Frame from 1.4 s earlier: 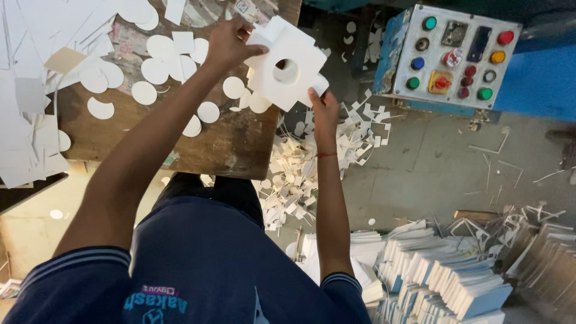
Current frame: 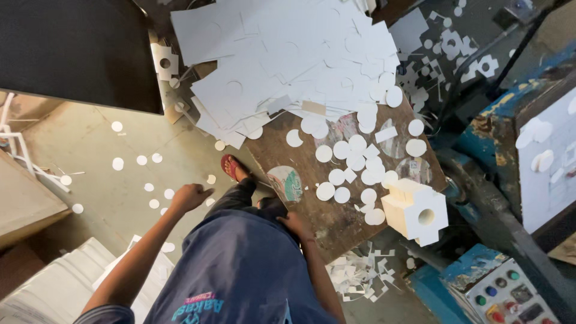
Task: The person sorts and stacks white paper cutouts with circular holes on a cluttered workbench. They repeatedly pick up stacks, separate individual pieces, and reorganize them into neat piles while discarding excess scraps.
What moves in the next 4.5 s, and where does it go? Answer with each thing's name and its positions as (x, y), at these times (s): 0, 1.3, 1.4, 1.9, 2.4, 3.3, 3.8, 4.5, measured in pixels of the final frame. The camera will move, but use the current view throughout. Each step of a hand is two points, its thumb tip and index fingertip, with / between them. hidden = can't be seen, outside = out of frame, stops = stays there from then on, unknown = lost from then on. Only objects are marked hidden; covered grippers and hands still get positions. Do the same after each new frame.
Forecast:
metal door: (76, 50) outside outside outside hidden hidden hidden hidden
white cutout with round hole: hidden hidden hidden hidden hidden hidden (347, 37) (365, 35)
left hand: (220, 188)/(205, 196) (204, 231)/(215, 228) (197, 235)/(207, 232) (196, 249)/(207, 244) (236, 230)/(240, 230) (267, 75)/(238, 52) (269, 89)/(249, 72) (316, 42)/(312, 56)
right hand: (270, 214)/(281, 214) outside outside outside (255, 13)/outside (328, 29)/(355, 5) (362, 35)/(366, 31) (361, 46)/(381, 17)

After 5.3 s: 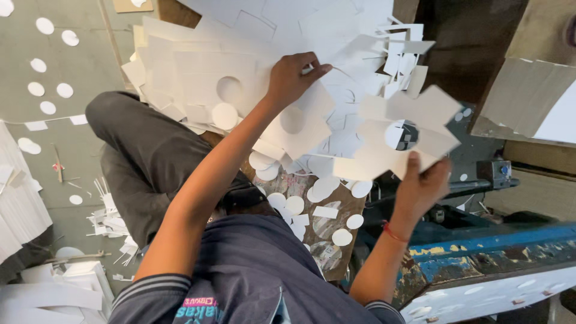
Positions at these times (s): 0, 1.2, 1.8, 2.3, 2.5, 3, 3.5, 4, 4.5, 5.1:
fanned bunch of white cutouts: (295, 119) (271, 164) (84, 118) (201, 146) (205, 144) (183, 143) (147, 144) (148, 144) (110, 211) (142, 209)
white paper scrap frame: hidden (357, 93) (410, 124) hidden hidden hidden hidden hidden hidden hidden
white cutout with round hole: (229, 88) (229, 88) (229, 88) (227, 76) (242, 86) (214, 193) (253, 197) (366, 217) (139, 224) hidden
white paper scrap frame: hidden hidden hidden hidden hidden hidden hidden (226, 176) (215, 170) (215, 170)
white cutout with round hole: hidden hidden hidden hidden hidden (201, 86) (201, 86) (201, 86) (201, 86) (210, 74)
left hand: (328, 67)/(316, 70) (259, 160)/(261, 154) (48, 160)/(79, 125) (169, 144)/(190, 143) (173, 144)/(191, 142) (193, 165)/(175, 131) (164, 156)/(146, 132) (161, 163)/(138, 140) (56, 269)/(128, 206) (114, 222)/(133, 212)
right hand: (407, 151)/(417, 146) (357, 120)/(344, 123) (372, 132)/(397, 119) (243, 82)/(247, 57) (271, 96)/(285, 73) (241, 166)/(233, 143) (273, 178)/(273, 153) (350, 183)/(369, 159) (144, 210)/(159, 175) (225, 88)/(242, 43)

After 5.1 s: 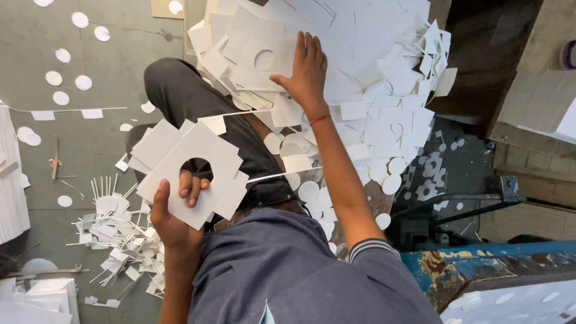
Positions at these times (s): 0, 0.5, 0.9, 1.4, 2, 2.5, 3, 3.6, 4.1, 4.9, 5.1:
fanned bunch of white cutouts: (192, 173) (179, 160) (205, 66) (239, 93) (159, 157) (173, 153) (167, 170) (247, 57) (126, 49) (211, 168) (233, 170)
white cutout with round hole: (265, 59) (265, 60) (322, 83) (312, 77) (470, 115) (179, 154) hidden hidden hidden hidden hidden
white cutout with round hole: hidden hidden (256, 56) (256, 56) (256, 56) (256, 56) (252, 60) (279, 113) (434, 105) hidden hidden
few white die-cut blanks: hidden hidden hidden hidden hidden hidden hidden hidden hidden (338, 114) (322, 117)
left hand: (164, 181)/(181, 176) (162, 173)/(167, 149) (254, 121)/(197, 54) (256, 136)/(252, 99) (181, 224)/(146, 141) (164, 171)/(163, 156) (138, 181)/(156, 165) (261, 88)/(237, 40) (184, 72)/(121, 45) (176, 177)/(203, 158) (202, 169)/(229, 162)
right hand: (271, 78)/(298, 36) (315, 56)/(319, 62) (337, 121)/(336, 124) (302, 135)/(304, 115) (431, 106)/(422, 99) (231, 145)/(239, 143) (265, 55)/(271, 32) (298, 104)/(305, 64) (420, 96)/(423, 91) (338, 95)/(374, 74) (334, 103)/(360, 87)

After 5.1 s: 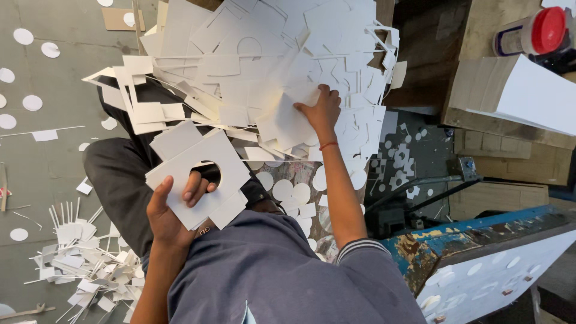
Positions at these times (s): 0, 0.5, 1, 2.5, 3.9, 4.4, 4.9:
fanned bunch of white cutouts: (200, 176) (270, 67) (217, 43) (213, 118) (161, 119) (206, 132) (209, 146)
few white die-cut blanks: (290, 119) (298, 134) (381, 117) hidden hidden hidden hidden
white cutout with trailing scrap strips: hidden hidden hidden hidden (269, 77) (218, 68) (235, 71)
left hand: (166, 178)/(195, 168) (295, 99)/(285, 55) (243, 63)/(227, 24) (204, 130)/(217, 125) (151, 123)/(163, 122) (199, 134)/(175, 105) (189, 162)/(187, 140)
right hand: (300, 104)/(323, 88) (316, 118)/(325, 115) (434, 129)/(427, 130) (249, 100)/(258, 89) (294, 93)/(292, 89) (242, 106)/(231, 98) (234, 94)/(228, 97)

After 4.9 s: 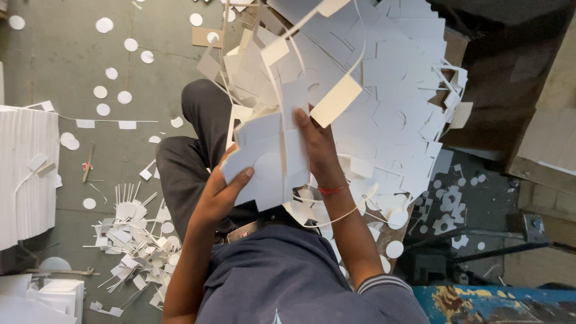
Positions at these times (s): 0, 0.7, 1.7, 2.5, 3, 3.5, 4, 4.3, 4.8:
fanned bunch of white cutouts: (265, 157) (273, 180) (272, 187) (75, 162) (218, 171) (144, 205) (98, 205) (298, 194) (180, 145)
white cutout with trailing scrap strips: (301, 95) (310, 126) (316, 125) (483, 254) hidden hidden hidden hidden hidden
white cutout with round hole: hidden hidden hidden hidden hidden (365, 90) (375, 130) (302, 191) hidden
left hand: (246, 169)/(248, 149) (256, 177)/(267, 171) (252, 185)/(257, 187) (31, 185)/(49, 177) (195, 192)/(203, 158) (98, 236)/(134, 197) (64, 264)/(42, 194) (294, 202)/(296, 172) (144, 167)/(165, 192)
right hand: (297, 114)/(290, 116) (315, 126)/(300, 126) (318, 131)/(310, 146) (548, 267)/(573, 298) (305, 232)/(311, 205) (360, 78)/(402, 60) (404, 138)/(402, 126) (307, 166)/(321, 140) (285, 241)/(239, 205)

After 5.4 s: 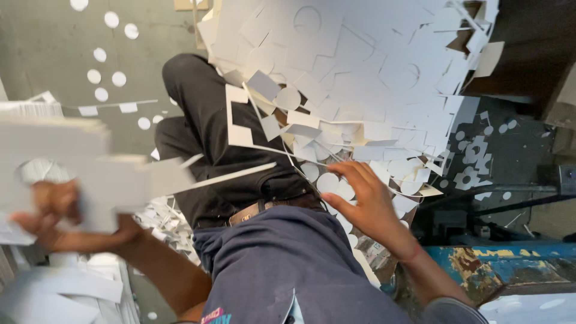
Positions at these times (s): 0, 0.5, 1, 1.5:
fanned bunch of white cutouts: (63, 176) (151, 151) (102, 178) (200, 151)
white cutout with round hole: (307, 21) (307, 21) (307, 21) (293, 41)
left hand: (27, 220)/(69, 221) (94, 181)/(127, 186) (49, 219)/(74, 200) (171, 160)/(197, 149)
right hand: (322, 196)/(329, 166) (249, 175)/(255, 180) (310, 84)/(323, 60) (274, 93)/(289, 68)

